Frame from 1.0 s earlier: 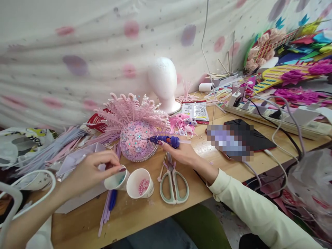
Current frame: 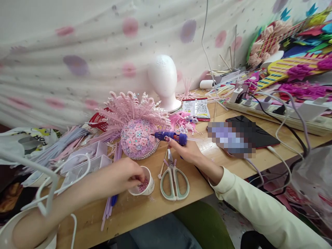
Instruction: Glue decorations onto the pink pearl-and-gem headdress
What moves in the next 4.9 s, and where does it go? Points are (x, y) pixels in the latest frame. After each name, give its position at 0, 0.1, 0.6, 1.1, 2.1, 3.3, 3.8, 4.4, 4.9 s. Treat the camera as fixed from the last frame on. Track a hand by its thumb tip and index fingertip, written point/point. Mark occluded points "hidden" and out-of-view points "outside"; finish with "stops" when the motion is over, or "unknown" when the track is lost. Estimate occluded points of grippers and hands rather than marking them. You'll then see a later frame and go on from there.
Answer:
blue hot glue gun: (173, 138) (173, 137) (168, 139) (167, 140) (176, 134) (176, 135) (175, 135) (175, 136) (179, 134)
right hand: (166, 138)/(170, 147) (165, 138)/(169, 147) (161, 141)/(170, 148) (159, 141)/(171, 148) (168, 134)/(176, 144) (168, 135)/(179, 145) (168, 136)/(179, 145) (168, 137)/(179, 145) (173, 132)/(172, 145)

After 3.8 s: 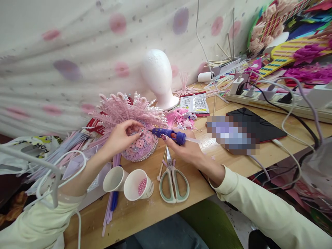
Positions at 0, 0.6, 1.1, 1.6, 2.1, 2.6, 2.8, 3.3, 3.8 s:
blue hot glue gun: (171, 135) (171, 136) (174, 134) (172, 140) (157, 141) (172, 124) (175, 127) (159, 159) (153, 158)
left hand: (142, 134)/(143, 128) (136, 128)/(140, 127) (103, 134)/(102, 139) (101, 148)/(99, 145) (114, 151)/(115, 144) (123, 153)/(129, 141) (113, 150)/(117, 145) (87, 170)/(95, 164) (80, 171)/(86, 173)
right hand: (162, 137)/(175, 146) (163, 138)/(175, 145) (168, 132)/(168, 145) (169, 132)/(168, 143) (157, 129)/(151, 136) (170, 116)/(166, 118) (172, 118)/(170, 121) (154, 163)/(158, 160) (149, 162)/(152, 159)

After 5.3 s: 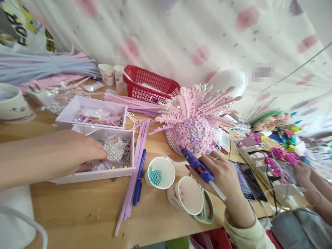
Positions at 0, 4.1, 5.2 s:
blue hot glue gun: (198, 166) (217, 165) (234, 164)
left hand: (90, 159)/(92, 170) (123, 135)/(128, 137) (176, 142)/(176, 140)
right hand: (192, 165)/(198, 167) (213, 161)/(206, 166) (243, 159)/(222, 167)

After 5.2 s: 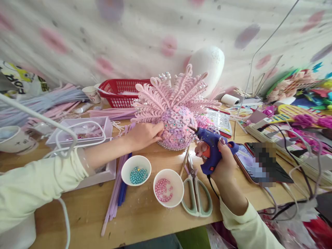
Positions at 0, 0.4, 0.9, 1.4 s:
left hand: (159, 137)/(157, 136) (159, 136)/(154, 132) (160, 136)/(154, 132) (157, 131)/(154, 128)

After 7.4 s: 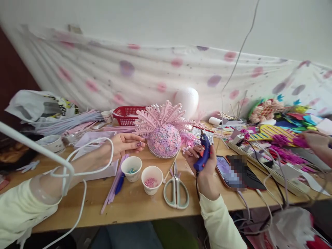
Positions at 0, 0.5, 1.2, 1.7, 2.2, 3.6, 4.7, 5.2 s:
blue hot glue gun: (204, 149) (195, 148) (187, 168) (181, 167) (182, 166) (193, 162) (195, 162) (183, 165)
left hand: (144, 145)/(143, 142) (133, 147)/(134, 144) (156, 146)/(157, 144) (162, 148)/(162, 148) (165, 150)/(165, 148) (168, 150)/(172, 149) (172, 138)/(174, 140) (118, 134)/(119, 145)
right hand: (212, 143)/(204, 152) (201, 141)/(195, 152) (182, 170)/(190, 172) (180, 170)/(185, 168) (180, 169)/(185, 168) (187, 163)/(194, 166) (190, 162)/(196, 165) (178, 167)/(184, 168)

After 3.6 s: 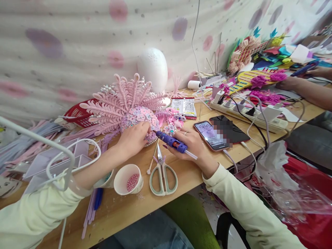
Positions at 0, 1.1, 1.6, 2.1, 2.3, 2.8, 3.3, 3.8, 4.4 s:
blue hot glue gun: (172, 142) (174, 140) (161, 150) (155, 152) (156, 152) (152, 153) (156, 149) (155, 155) (156, 155)
left hand: (143, 138)/(148, 135) (134, 125)/(142, 125) (45, 152)/(64, 162) (47, 186)/(64, 178) (9, 186)/(19, 167) outside/(10, 181) (50, 184)/(45, 186) (46, 184)/(39, 188) (43, 186)/(27, 195)
right hand: (166, 146)/(175, 145) (169, 143)/(176, 144) (156, 155)/(163, 152) (152, 155)/(157, 153) (152, 153)/(154, 151) (147, 154)/(150, 152) (152, 152)/(154, 151) (150, 157)/(156, 156) (151, 158)/(157, 156)

